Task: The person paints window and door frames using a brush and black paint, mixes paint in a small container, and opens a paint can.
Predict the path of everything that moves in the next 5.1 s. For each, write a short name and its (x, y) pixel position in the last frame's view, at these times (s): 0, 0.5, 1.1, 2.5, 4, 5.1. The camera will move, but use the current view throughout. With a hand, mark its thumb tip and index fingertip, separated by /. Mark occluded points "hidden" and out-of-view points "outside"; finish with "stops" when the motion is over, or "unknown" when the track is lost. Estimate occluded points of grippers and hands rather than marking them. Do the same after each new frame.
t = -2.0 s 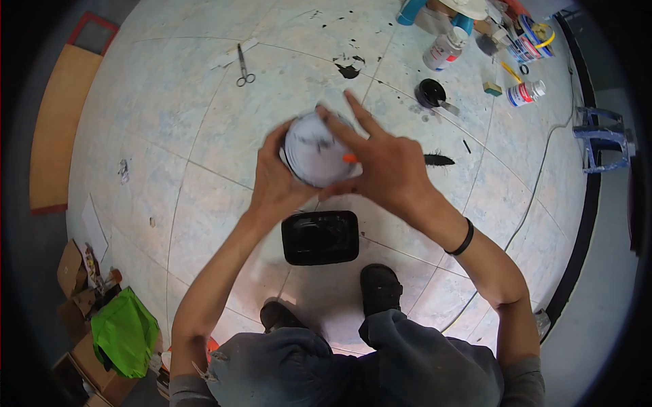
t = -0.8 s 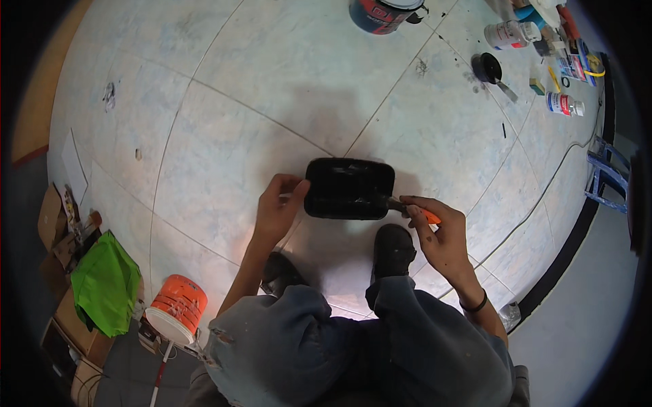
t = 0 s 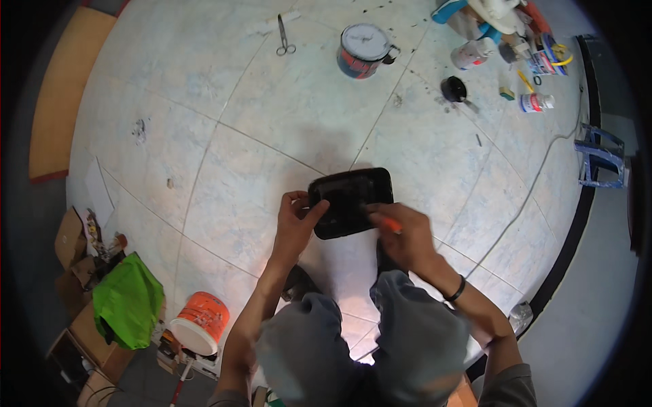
black rectangular plastic container: (350, 202) hidden hidden hidden outside outside
paintbrush with orange-tipped handle: (378, 217) hidden hidden hidden hidden outside

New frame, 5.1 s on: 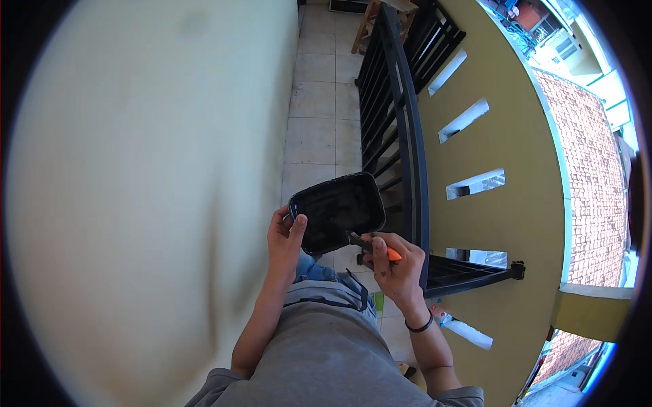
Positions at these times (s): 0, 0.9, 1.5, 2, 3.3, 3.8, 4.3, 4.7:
black rectangular plastic container: (337, 213) (329, 26) outside outside outside outside outside outside
paintbrush with orange-tipped handle: (371, 246) (357, 10) outside outside outside outside outside outside
left hand: (303, 215)/(296, 207) (306, 22)/(309, 31) outside outside outside outside outside outside
right hand: (378, 237)/(372, 236) (357, 12)/(356, 9) outside outside outside outside outside outside

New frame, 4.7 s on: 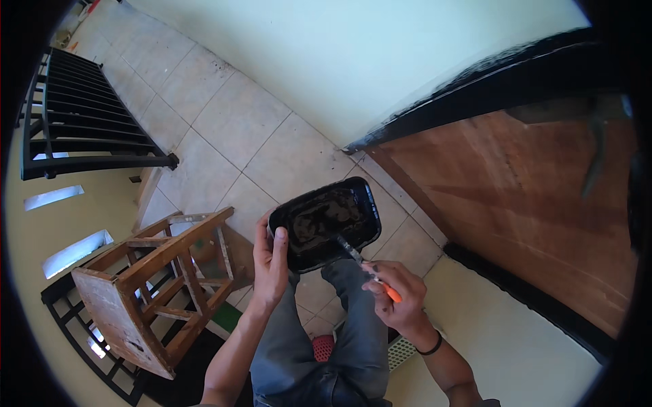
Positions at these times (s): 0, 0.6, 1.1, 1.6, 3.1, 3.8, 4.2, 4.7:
black rectangular plastic container: (325, 224) (326, 171) (327, 179) (299, 199) stops
paintbrush with orange-tipped handle: (366, 266) (360, 183) (375, 182) (373, 169) (368, 169) (366, 170) (391, 164) (379, 164)
left hand: (275, 226)/(277, 211) (303, 159)/(307, 157) (306, 170)/(310, 170) (276, 195)/(280, 192) stops
right hand: (359, 284)/(364, 263) (382, 182)/(366, 180) (394, 190)/(382, 184) (373, 177)/(377, 170) (366, 178)/(368, 174) (366, 178)/(370, 173) (384, 167)/(390, 163) (374, 171)/(379, 167)

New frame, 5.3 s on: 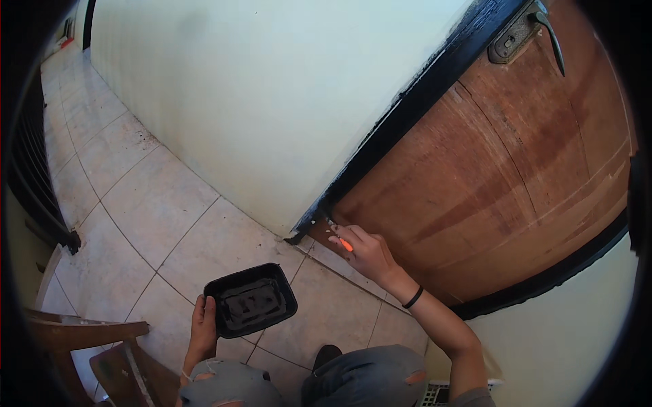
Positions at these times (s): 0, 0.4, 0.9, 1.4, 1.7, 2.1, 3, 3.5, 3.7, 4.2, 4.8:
black rectangular plastic container: (250, 300) (242, 300) (242, 302) (241, 301) (242, 301) (240, 302) (237, 301) stops
paintbrush with orange-tipped handle: (334, 228) (363, 199) (359, 203) (351, 203) (342, 208) (376, 184) (337, 224) (352, 209) (309, 245) stops
left hand: (208, 296)/(217, 296) (202, 296)/(211, 295) (201, 298)/(210, 296) (201, 299)/(210, 298) (202, 298)/(210, 297) (199, 299)/(208, 296) (198, 298)/(207, 294) stops
right hand: (331, 242)/(338, 229) (351, 215)/(357, 203) (356, 211)/(359, 201) (353, 209)/(354, 202) (349, 221)/(351, 211) (370, 197)/(373, 187) (335, 237)/(340, 225) (342, 228)/(354, 213) (306, 256)/(312, 244) stops

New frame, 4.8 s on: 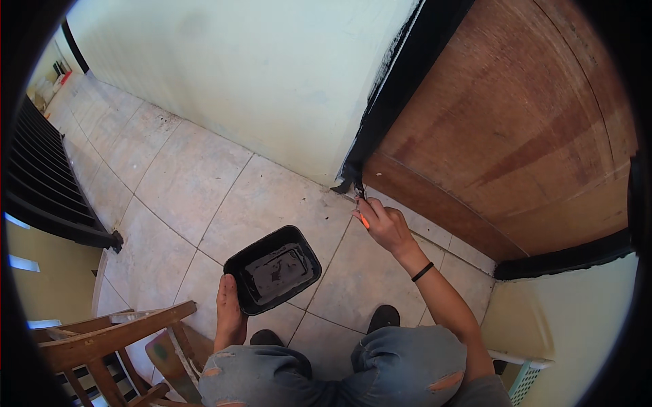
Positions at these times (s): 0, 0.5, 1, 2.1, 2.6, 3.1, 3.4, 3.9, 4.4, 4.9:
black rectangular plastic container: (272, 270) (269, 270) (270, 271) (223, 249) (116, 247) (109, 239) (123, 240) (183, 228) (248, 215) (241, 202)
paintbrush with orange-tipped handle: (360, 195) (375, 175) (352, 183) (359, 199) (362, 196) (378, 176) (376, 184) (400, 160) (384, 181) hidden
left hand: (227, 273)/(241, 267) (225, 276)/(239, 269) (226, 276)/(239, 268) (176, 260)/(196, 244) (88, 289)/(73, 259) (57, 292)/(81, 253) (62, 292)/(86, 251) (101, 273)/(120, 244) (149, 250)/(171, 222) (153, 238)/(172, 216)
right hand: (356, 212)/(361, 199) (366, 199)/(375, 183) (350, 192)/(356, 182) (355, 216)/(361, 203) (356, 212)/(364, 201) (370, 196)/(382, 182) (370, 202)/(382, 186) (389, 184)/(403, 165) (381, 203)/(388, 187) unknown

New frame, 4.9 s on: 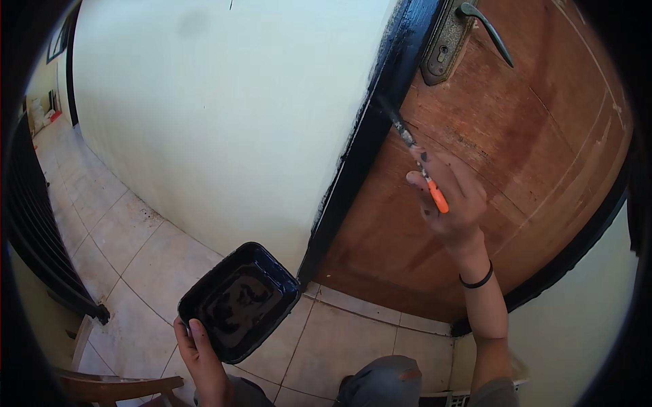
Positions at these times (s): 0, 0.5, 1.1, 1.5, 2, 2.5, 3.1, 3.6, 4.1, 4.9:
black rectangular plastic container: (239, 302) (268, 285) (251, 294) (236, 319) (282, 335) (277, 329) (304, 306) (311, 298) (317, 287) (289, 275)
paintbrush with orange-tipped handle: (415, 152) (384, 176) (409, 227) (302, 291) (306, 324) (309, 327) (331, 312) (359, 297) (373, 275) (423, 168)
left hand: (187, 319)/(193, 307) (226, 297)/(229, 291) (205, 302)/(208, 294) (197, 324)/(197, 313) (259, 337)/(252, 327) (254, 336)/(248, 329) (281, 297)/(282, 291) (284, 283)/(283, 285) (282, 280)/(284, 283) (250, 272)/(257, 272)
right hand: (402, 176)/(416, 154) (383, 193)/(391, 176) (458, 235)/(440, 215) (322, 275)/(314, 272) (302, 325)/(307, 323) (309, 326)/(312, 324) (325, 323)/(333, 314) (358, 304)/(364, 299) (385, 263)/(372, 271) (426, 182)/(432, 164)

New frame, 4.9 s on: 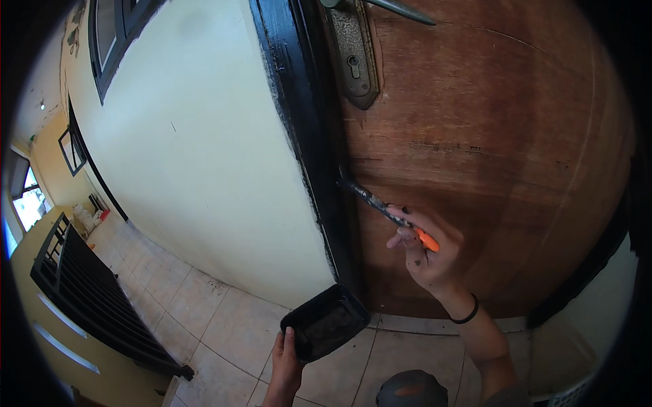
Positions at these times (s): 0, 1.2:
black rectangular plastic container: (325, 323) (267, 342)
paintbrush with orange-tipped handle: (389, 213) (401, 190)
left hand: (287, 328)/(297, 325) (236, 350)/(249, 343)
right hand: (397, 228)/(399, 203) (405, 203)/(401, 181)

